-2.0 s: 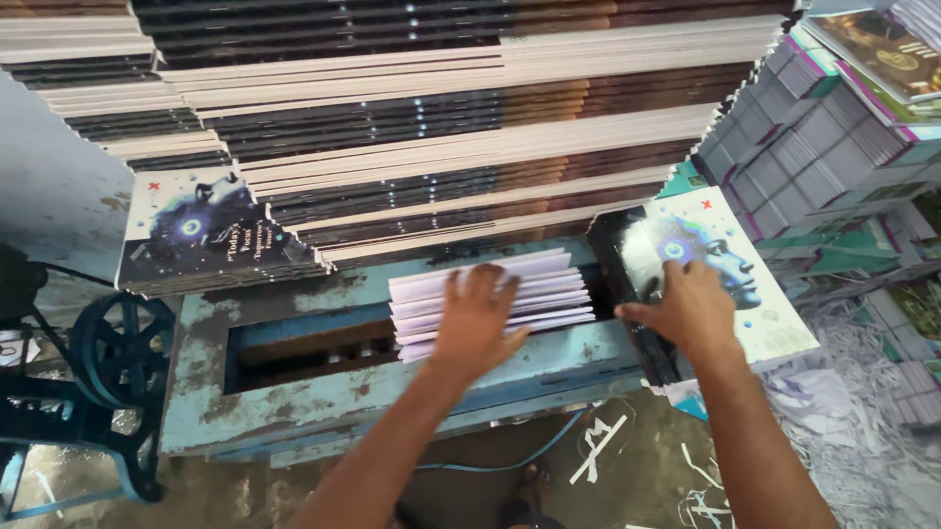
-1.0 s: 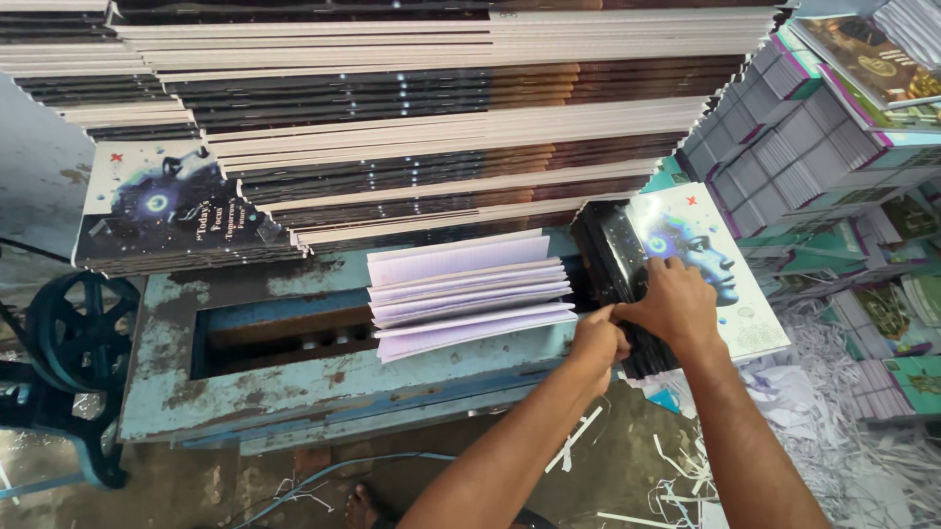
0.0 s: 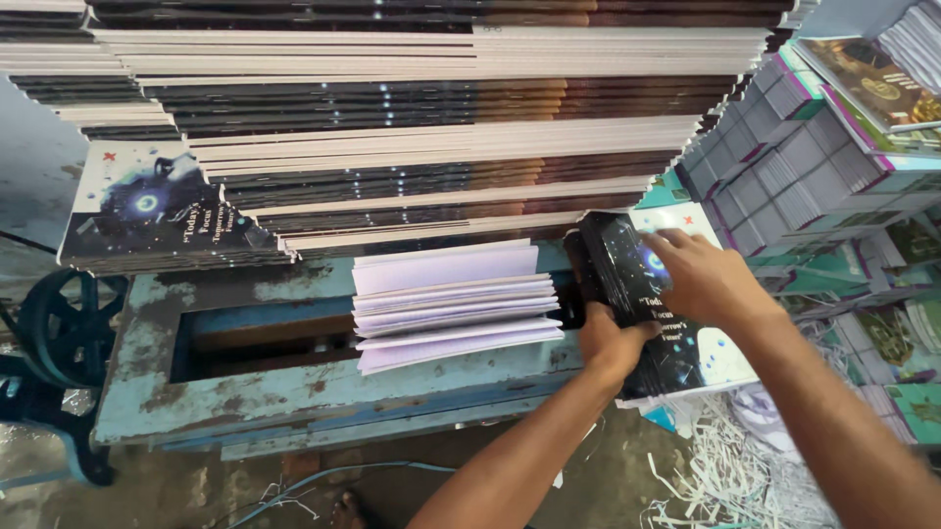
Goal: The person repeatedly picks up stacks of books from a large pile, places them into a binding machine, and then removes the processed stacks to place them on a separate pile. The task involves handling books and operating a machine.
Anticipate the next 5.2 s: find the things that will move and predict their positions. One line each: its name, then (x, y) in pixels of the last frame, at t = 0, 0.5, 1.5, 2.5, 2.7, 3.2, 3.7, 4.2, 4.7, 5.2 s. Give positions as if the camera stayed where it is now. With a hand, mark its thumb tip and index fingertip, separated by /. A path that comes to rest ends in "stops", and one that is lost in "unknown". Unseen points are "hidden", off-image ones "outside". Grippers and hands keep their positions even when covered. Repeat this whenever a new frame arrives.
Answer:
stack of notebooks with blue face cover: (456, 306) (456, 306) (456, 306) (456, 306) (456, 306) (456, 306) (449, 287) (451, 296) stops
stack of notebooks with blue face cover: (669, 301) (677, 335) (769, 325) (667, 298) stops
left hand: (657, 326)/(618, 310) (664, 341)/(622, 314) (536, 251)/(622, 264) (601, 270)/(593, 270) (604, 273)/(593, 274) (448, 339)/(470, 266) (424, 321)/(407, 252) (430, 317)/(417, 286) (424, 316)/(418, 295) (420, 318)/(417, 297)
right hand: (678, 290)/(646, 239) (663, 312)/(618, 300) (815, 332)/(790, 292) (693, 286)/(701, 291) (691, 284)/(708, 292) (633, 273)/(661, 238) (467, 316)/(458, 251) (452, 320)/(455, 286) stops

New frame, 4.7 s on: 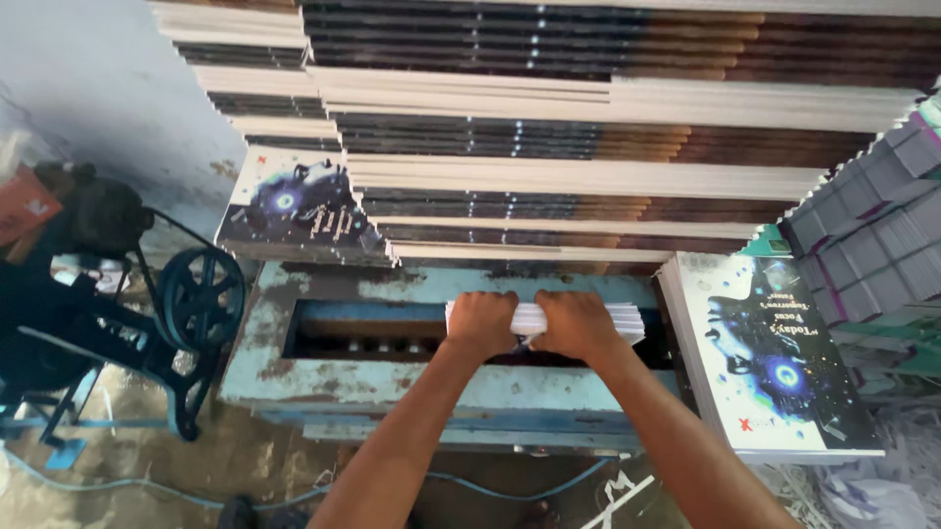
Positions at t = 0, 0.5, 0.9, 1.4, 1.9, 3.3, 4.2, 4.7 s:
stack of notebooks with blue face cover: (540, 322) (531, 320) (531, 323) (534, 323) (535, 326) (542, 315) (816, 367) (800, 363)
left hand: (508, 333)/(506, 312) (504, 334)/(504, 314) (503, 337)/(503, 312) (506, 336)/(502, 313) (505, 337)/(503, 313) (382, 264)/(392, 263) (742, 354)/(717, 353) (735, 347)/(698, 346)
right hand: (534, 344)/(544, 310) (530, 346)/(541, 314) (528, 346)/(540, 315) (530, 346)/(541, 316) (530, 346)/(542, 316) (551, 336)/(555, 291) (850, 363)/(841, 352) (816, 356)/(815, 346)

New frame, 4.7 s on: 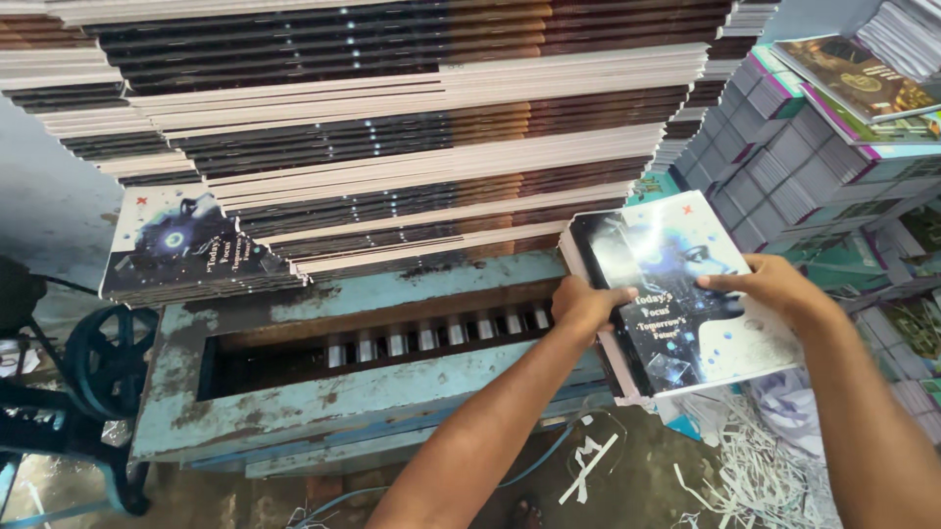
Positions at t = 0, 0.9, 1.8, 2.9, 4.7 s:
thin bundle of notebooks with blue face cover: (191, 242) (191, 242) (194, 247) (55, 311) outside
stack of notebooks with blue face cover: hidden hidden hidden (173, 259) (357, 356)
left hand: (634, 292)/(606, 299) (408, 303)/(436, 305) (61, 268)/(161, 279) (130, 293)/(151, 292) (258, 413)/(271, 371)
right hand: (706, 285)/(707, 277) (595, 257)/(620, 225) (210, 290)/(186, 264) (70, 283)/(31, 264) (467, 264)/(490, 267)

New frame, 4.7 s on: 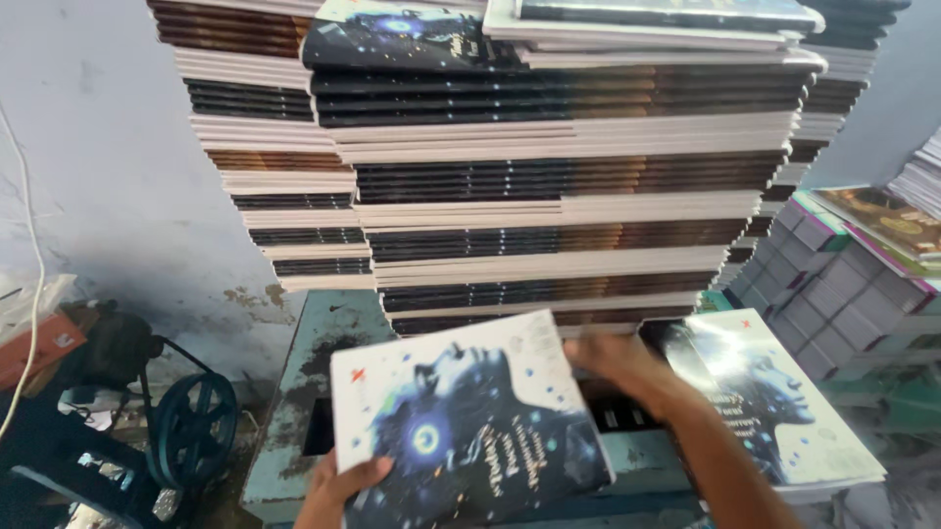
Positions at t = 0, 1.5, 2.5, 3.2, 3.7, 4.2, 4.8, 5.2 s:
stack of notebooks with blue face cover: (463, 426) (531, 402) (539, 398) stops
left hand: (382, 468)/(387, 434) (475, 418)/(466, 376) (522, 417)/(510, 385) stops
right hand: (567, 351)/(581, 357) (599, 405)/(585, 375) outside outside outside (534, 416)/(540, 354) (534, 416)/(547, 385) (533, 416)/(548, 384)

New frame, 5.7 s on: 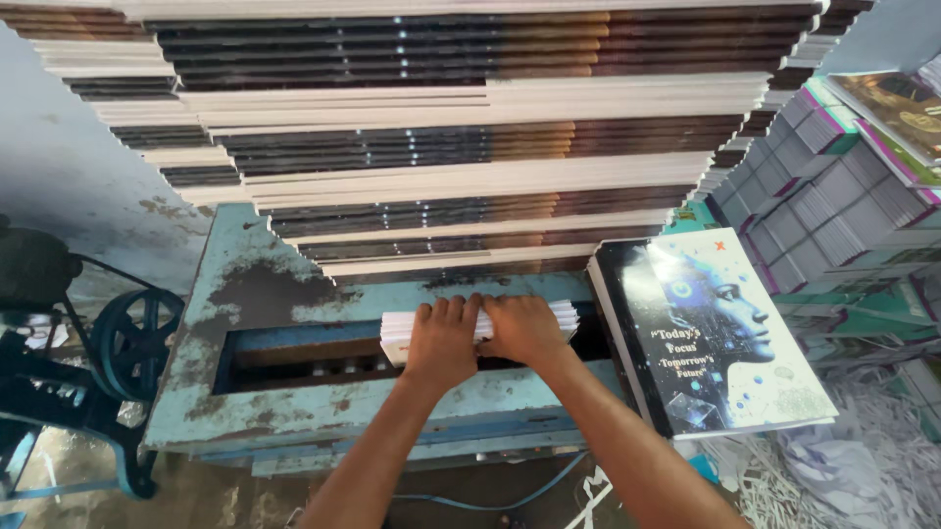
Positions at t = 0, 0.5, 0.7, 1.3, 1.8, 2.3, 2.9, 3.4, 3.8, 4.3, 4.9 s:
left hand: (472, 347)/(474, 298) (468, 347)/(471, 314) (468, 347)/(470, 314) (466, 349)/(470, 313) (467, 350)/(471, 307) (469, 348)/(469, 315) stops

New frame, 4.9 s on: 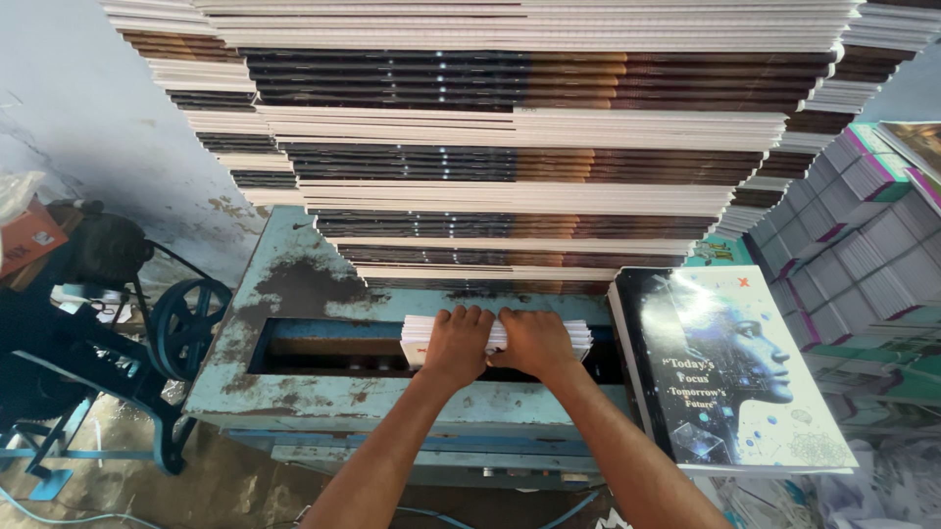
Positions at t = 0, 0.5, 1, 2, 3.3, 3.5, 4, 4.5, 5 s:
stack of notebooks with blue face cover: (496, 338) (495, 338) (496, 339) (494, 338) (492, 343) (491, 342) (493, 341) (489, 346) (498, 283)
left hand: (482, 357)/(485, 323) (482, 357)/(485, 323) (483, 357)/(486, 324) (482, 357)/(485, 322) (476, 354)/(481, 332) (477, 354)/(481, 331) (477, 356)/(481, 331) (475, 356)/(476, 330) (459, 317)/(445, 270)
right hand: (492, 363)/(509, 331) (493, 362)/(509, 332) (492, 364)/(510, 333) (491, 362)/(509, 331) (511, 363)/(514, 324) (511, 363)/(514, 324) (514, 357)/(521, 309) (574, 347)/(589, 322) (590, 346)/(613, 306)

